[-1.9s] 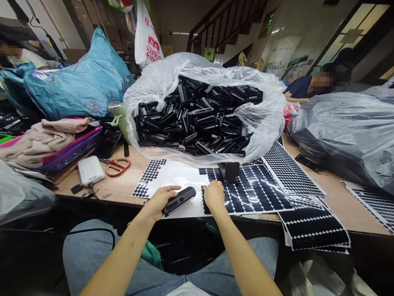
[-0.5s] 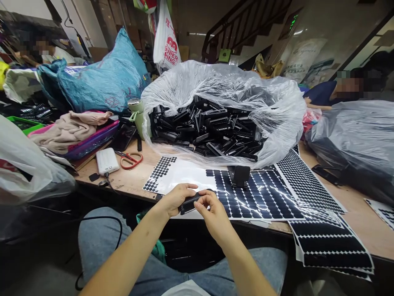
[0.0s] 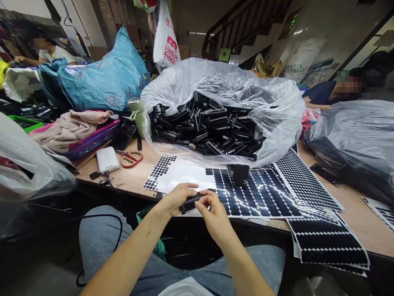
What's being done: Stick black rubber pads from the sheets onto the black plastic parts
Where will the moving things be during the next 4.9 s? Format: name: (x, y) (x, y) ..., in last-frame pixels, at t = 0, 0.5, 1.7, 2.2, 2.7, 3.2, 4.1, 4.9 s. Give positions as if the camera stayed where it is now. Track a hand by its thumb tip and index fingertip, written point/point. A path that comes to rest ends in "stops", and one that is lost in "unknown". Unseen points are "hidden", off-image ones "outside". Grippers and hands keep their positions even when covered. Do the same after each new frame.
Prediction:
black plastic part: hidden hidden hidden (166, 136) (173, 158) (198, 169) (195, 191) (193, 191)
left hand: (199, 192)/(200, 186) (200, 192)/(200, 187) (166, 134)/(173, 128) (163, 143)/(162, 134) (174, 165)/(174, 158) (193, 179)/(193, 179) (196, 183)/(196, 191) (189, 183)/(189, 191)

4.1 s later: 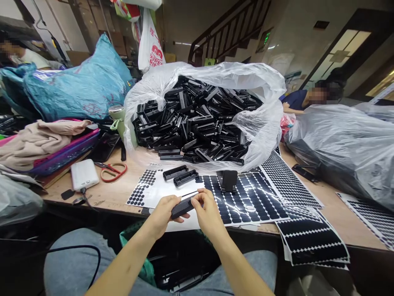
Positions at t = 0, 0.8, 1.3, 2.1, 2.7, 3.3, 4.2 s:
black plastic part: (184, 206) (182, 205) (176, 203) (180, 210) (182, 213) hidden hidden
black plastic part: (175, 173) (175, 173) (175, 173) (175, 173) (175, 173) (175, 173) (129, 182)
left hand: (184, 196)/(185, 204) (178, 197)/(177, 205) (171, 196)/(171, 204) (173, 201)/(171, 211) (176, 203)/(173, 214) (179, 183)/(186, 178) (118, 184)/(116, 183)
right hand: (195, 198)/(193, 203) (202, 181)/(203, 179) (201, 181)/(203, 179) (197, 202)/(202, 207) (200, 205)/(202, 209) (203, 192)/(207, 191) (155, 185)/(151, 184)

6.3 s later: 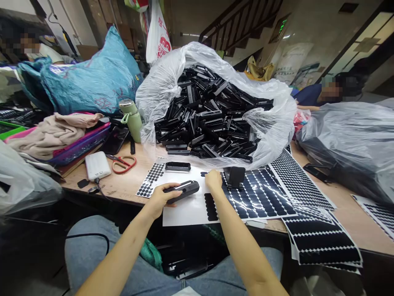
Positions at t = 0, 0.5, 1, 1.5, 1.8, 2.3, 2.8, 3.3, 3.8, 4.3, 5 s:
black plastic part: (182, 192) (179, 193) (183, 198) (184, 199) (184, 200) (185, 201) hidden hidden hidden hidden hidden
black plastic part: (178, 167) (178, 167) (178, 167) (178, 167) (178, 167) (178, 167) (178, 167) (148, 162) (166, 188) (173, 193) (180, 197)
oblong black rubber pad: (204, 174) (199, 182) (196, 196) hidden hidden hidden hidden hidden hidden hidden hidden
left hand: (182, 191)/(180, 184) (176, 193)/(177, 185) (180, 201)/(181, 191) (180, 202)/(182, 192) (181, 204)/(183, 193) (182, 205)/(184, 193) (177, 196)/(183, 184) (147, 163)/(146, 165) (165, 179)/(167, 179) (172, 184)/(174, 184) (176, 190)/(177, 190)
right hand: (208, 175)/(208, 173) (204, 179)/(203, 182) (200, 194)/(205, 199) (202, 195)/(206, 201) (202, 196)/(204, 201) (203, 196)/(204, 200) (196, 187)/(198, 188) (164, 172)/(162, 172) (175, 182)/(176, 186) (187, 183)/(187, 184) (206, 176)/(205, 178)

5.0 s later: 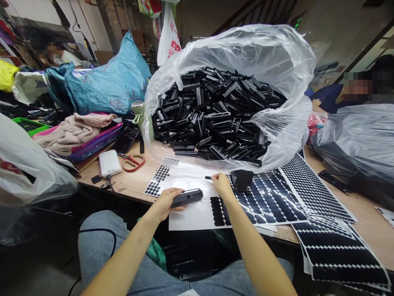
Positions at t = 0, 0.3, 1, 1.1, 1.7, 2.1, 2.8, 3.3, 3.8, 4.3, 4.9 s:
black plastic part: (187, 197) (189, 199) (192, 206) (192, 206) (191, 208) (191, 208) hidden hidden hidden hidden hidden
black plastic part: (185, 149) (185, 149) (185, 149) (185, 149) (185, 149) (185, 149) (188, 150) (166, 156) (178, 190) (193, 200) (194, 201)
oblong black rubber pad: (208, 178) (203, 195) hidden hidden hidden hidden hidden hidden hidden hidden hidden
left hand: (183, 190)/(184, 190) (185, 190)/(187, 192) (188, 196)/(191, 197) (188, 196)/(191, 197) (188, 197)/(190, 198) (186, 200)/(189, 202) (185, 156)/(184, 151) (167, 165)/(167, 153) (180, 198)/(183, 184) (191, 205)/(191, 196) (192, 208)/(193, 196)
right hand: (213, 177)/(212, 180) (208, 193)/(209, 198) (210, 200)/(210, 206) (210, 200)/(210, 206) (210, 201)/(209, 205) (210, 201)/(215, 202) (191, 193)/(189, 194) (160, 196)/(160, 194) (187, 187)/(186, 191) (214, 192)/(216, 191) (219, 198)/(219, 197)

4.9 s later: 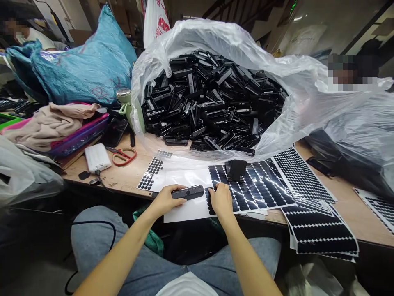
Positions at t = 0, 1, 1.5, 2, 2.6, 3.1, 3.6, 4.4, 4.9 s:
black plastic part: (176, 142) (176, 142) (176, 142) (176, 142) (176, 142) (181, 139) (194, 179) (194, 190) (185, 192)
oblong black rubber pad: hidden hidden hidden hidden (197, 202) (210, 187) (194, 180) (193, 191) (183, 195)
left hand: (186, 199)/(187, 188) (189, 204)/(190, 191) (190, 205)/(192, 192) (190, 205)/(191, 193) (182, 183)/(181, 170) (180, 139)/(182, 139) (188, 174)/(191, 174) (191, 183)/(189, 187) (179, 188)/(178, 190)
right hand: (213, 188)/(213, 187) (207, 192)/(209, 197) (208, 192)/(208, 196) (207, 192)/(213, 193) (206, 200)/(207, 207) (217, 182)/(215, 187) (203, 177)/(202, 183) (201, 187)/(201, 193) (190, 188)/(193, 191)

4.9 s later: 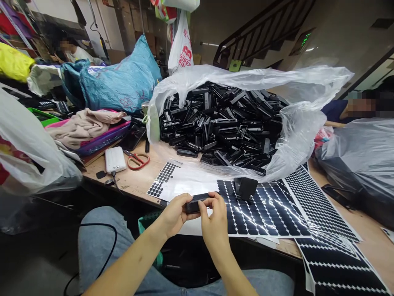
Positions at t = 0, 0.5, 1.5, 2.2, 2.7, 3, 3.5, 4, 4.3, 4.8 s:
black plastic part: (197, 204) (142, 206) (152, 209) hidden hidden hidden hidden hidden hidden hidden
black plastic part: (187, 152) (187, 152) (187, 152) (187, 152) (187, 152) (187, 152) (187, 152) (187, 159) (169, 197) (180, 187)
sheet of round black pads: (164, 179) (164, 179) (164, 179) (165, 180) (168, 181) (167, 184) (165, 212) stops
sheet of oblong black pads: (244, 209) (244, 209) (244, 209) (244, 206) (248, 205) (247, 206) (248, 207) (247, 205) (240, 206) (236, 203)
left hand: (192, 198)/(191, 201) (134, 205)/(140, 203) (146, 204)/(153, 202) (167, 211)/(176, 196) (166, 192)/(162, 182) (164, 184)/(160, 187) (178, 172)/(178, 172) (182, 157)/(182, 162) (164, 189)/(167, 190) (174, 183)/(176, 185)
right hand: (203, 201)/(205, 203) (167, 182)/(166, 181) (165, 202)/(163, 206) (212, 218)/(201, 203) (218, 211)/(207, 197) (216, 210)/(203, 196) (197, 240)/(195, 214) (191, 233)/(193, 210) (255, 216)/(260, 222) (271, 215)/(290, 227)

